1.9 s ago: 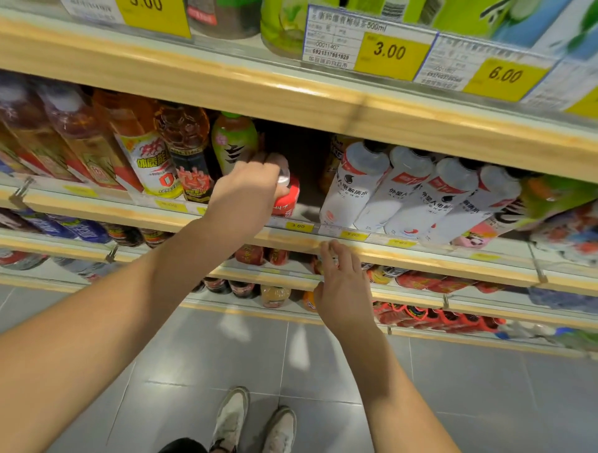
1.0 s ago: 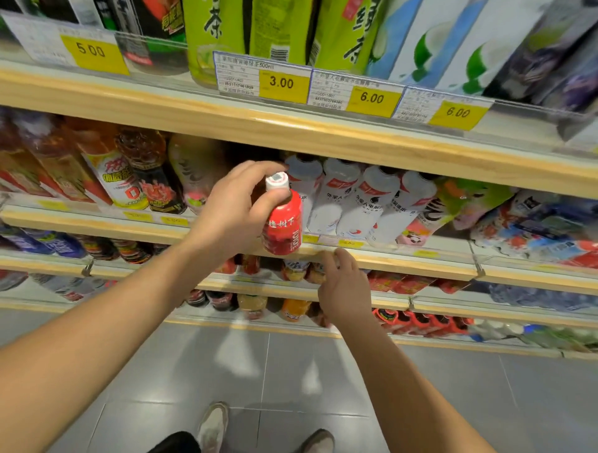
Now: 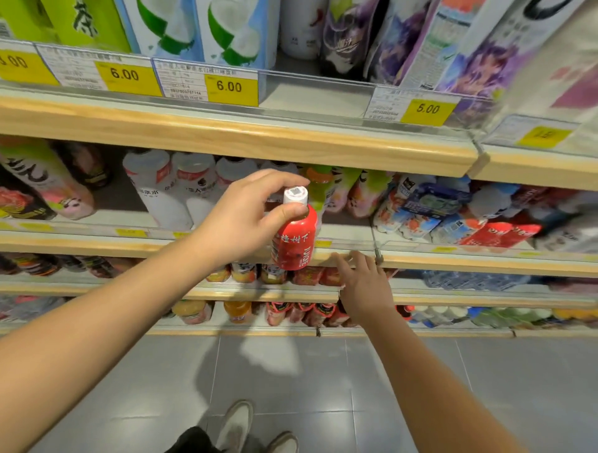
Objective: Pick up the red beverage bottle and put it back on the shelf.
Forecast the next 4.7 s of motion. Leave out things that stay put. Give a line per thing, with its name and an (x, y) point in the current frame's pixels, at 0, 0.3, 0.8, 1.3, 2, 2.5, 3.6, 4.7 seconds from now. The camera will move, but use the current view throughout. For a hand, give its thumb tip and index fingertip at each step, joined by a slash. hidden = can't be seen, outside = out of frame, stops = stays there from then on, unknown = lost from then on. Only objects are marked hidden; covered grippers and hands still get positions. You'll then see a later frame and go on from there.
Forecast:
red bottle with white cap: (296, 234) (342, 239) (418, 253) (481, 249) (544, 250) (532, 231) (505, 231) (497, 225)
left hand: (302, 202)/(306, 179) (371, 212)/(370, 191) (483, 235)/(481, 213) (560, 230)/(560, 209) outside outside/(597, 221) (575, 219)/(564, 210) outside
right hand: (350, 285)/(336, 250) (384, 286)/(366, 256) (455, 288)/(439, 267) (517, 295)/(497, 267) (584, 300)/(564, 275) (575, 295)/(567, 266) (574, 295)/(566, 264) outside

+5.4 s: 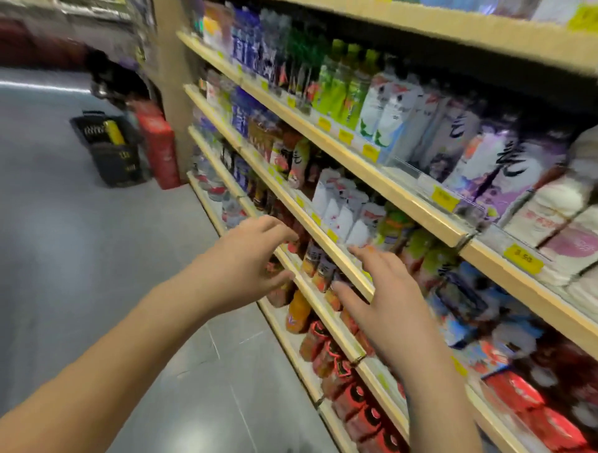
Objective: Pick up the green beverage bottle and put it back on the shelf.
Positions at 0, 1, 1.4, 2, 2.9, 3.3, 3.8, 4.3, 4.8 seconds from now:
left hand: (298, 273)/(301, 235) (227, 149)/(231, 135) (228, 132)/(235, 122) (241, 131)/(252, 125) (261, 157)/(272, 156) (272, 164)/(282, 162) (270, 174)/(276, 173) (265, 182)/(275, 181) (265, 186)/(279, 183)
right hand: (336, 281)/(347, 243) (251, 145)/(263, 131) (247, 132)/(258, 121) (255, 134)/(268, 127) (278, 154)/(292, 156) (281, 168)/(295, 168) (290, 159)/(295, 153) (286, 155)/(292, 146) (281, 146)/(294, 150)

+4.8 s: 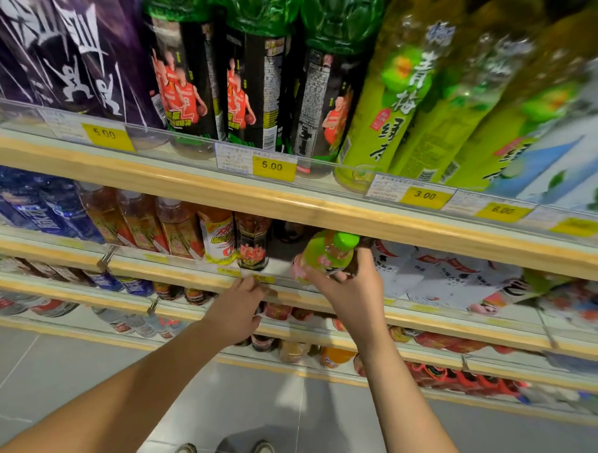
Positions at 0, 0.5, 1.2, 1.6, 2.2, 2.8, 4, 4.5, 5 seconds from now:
green and pink bottle with green cap: (323, 255) (380, 286) (498, 321) (594, 328) outside (582, 302) (547, 290) (544, 289) (533, 290)
left hand: (263, 313)/(271, 284) (294, 317)/(299, 296) (348, 321)/(349, 308) (406, 338)/(400, 319) (468, 343)/(466, 329) (491, 354)/(491, 329) (486, 361)/(486, 325) (493, 369)/(488, 327) (493, 383)/(479, 341)
right hand: (302, 266)/(329, 252) (363, 301)/(395, 270) (491, 336)/(524, 305) outside outside (594, 312)/outside (553, 297)/(566, 312) (555, 300)/(584, 317) (556, 361)/(552, 331)

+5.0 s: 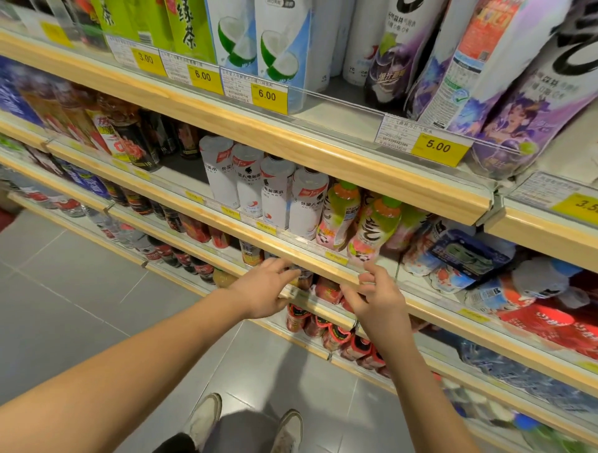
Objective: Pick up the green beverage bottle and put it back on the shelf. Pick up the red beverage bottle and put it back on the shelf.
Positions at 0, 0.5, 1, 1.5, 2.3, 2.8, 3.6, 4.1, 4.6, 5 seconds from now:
slim red herbal tea bottle with red cap: (220, 238) (220, 238) (220, 238) (220, 238) (220, 238) (220, 238) (219, 219) (217, 223) (210, 233) (213, 259)
left hand: (289, 298)/(299, 264) (256, 323)/(268, 292) (273, 371)/(286, 333) (210, 329)/(216, 296) (124, 258)/(138, 238) (174, 259)/(184, 242) (186, 257)/(193, 247) (185, 258)/(193, 248) (184, 258)/(193, 249) (188, 262)/(199, 252)
right hand: (342, 286)/(362, 264) (297, 340)/(316, 317) (314, 404)/(338, 376) (247, 347)/(263, 325) (153, 264)/(174, 253) (199, 257)/(218, 248) (203, 227)/(221, 226) (203, 229)/(214, 225) (191, 240)/(204, 231) (192, 263)/(210, 255)

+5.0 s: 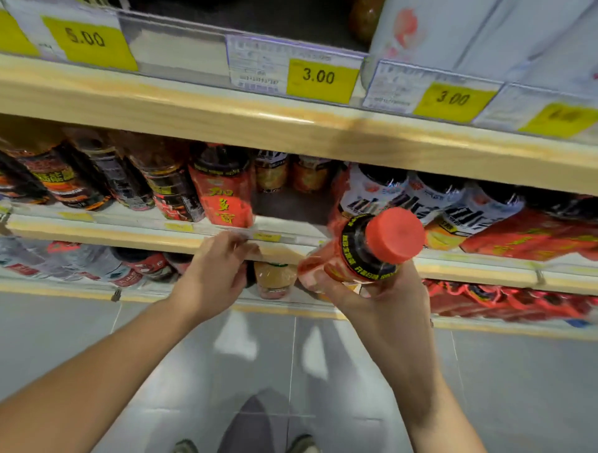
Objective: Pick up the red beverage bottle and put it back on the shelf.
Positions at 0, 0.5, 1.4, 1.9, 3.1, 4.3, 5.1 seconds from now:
slim red herbal tea bottle with red cap: (355, 250) (502, 283) outside outside outside outside outside
left hand: (241, 272)/(252, 248) (318, 293)/(308, 257) (425, 311)/(428, 277) (490, 310)/(482, 280) (587, 324)/(581, 294) (585, 320)/(577, 295) outside
right hand: (316, 275)/(345, 244) (459, 304)/(495, 268) outside outside outside outside outside

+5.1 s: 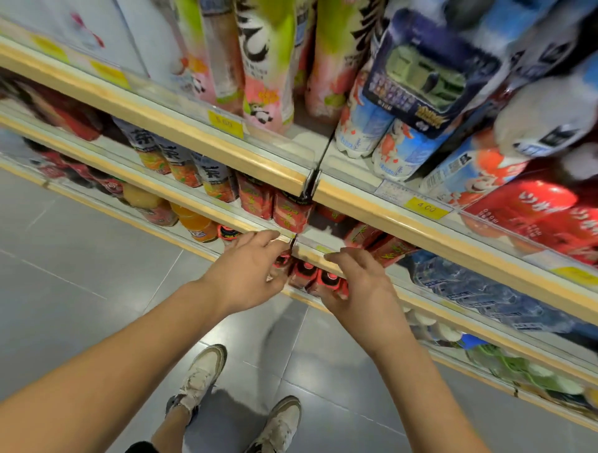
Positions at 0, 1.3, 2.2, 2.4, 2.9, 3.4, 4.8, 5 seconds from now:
wide red herbal tea bottle with red cap: (67, 112) (67, 112) (67, 112) (67, 112) (67, 112) (70, 104) (45, 120) (30, 132)
left hand: (286, 275)/(288, 242) outside outside outside outside (6, 159)/(31, 136) outside/(5, 120) outside/(2, 124)
right hand: (324, 285)/(327, 258) outside outside outside outside/(13, 109) (21, 90)/(63, 109) outside/(22, 92) outside/(6, 94)

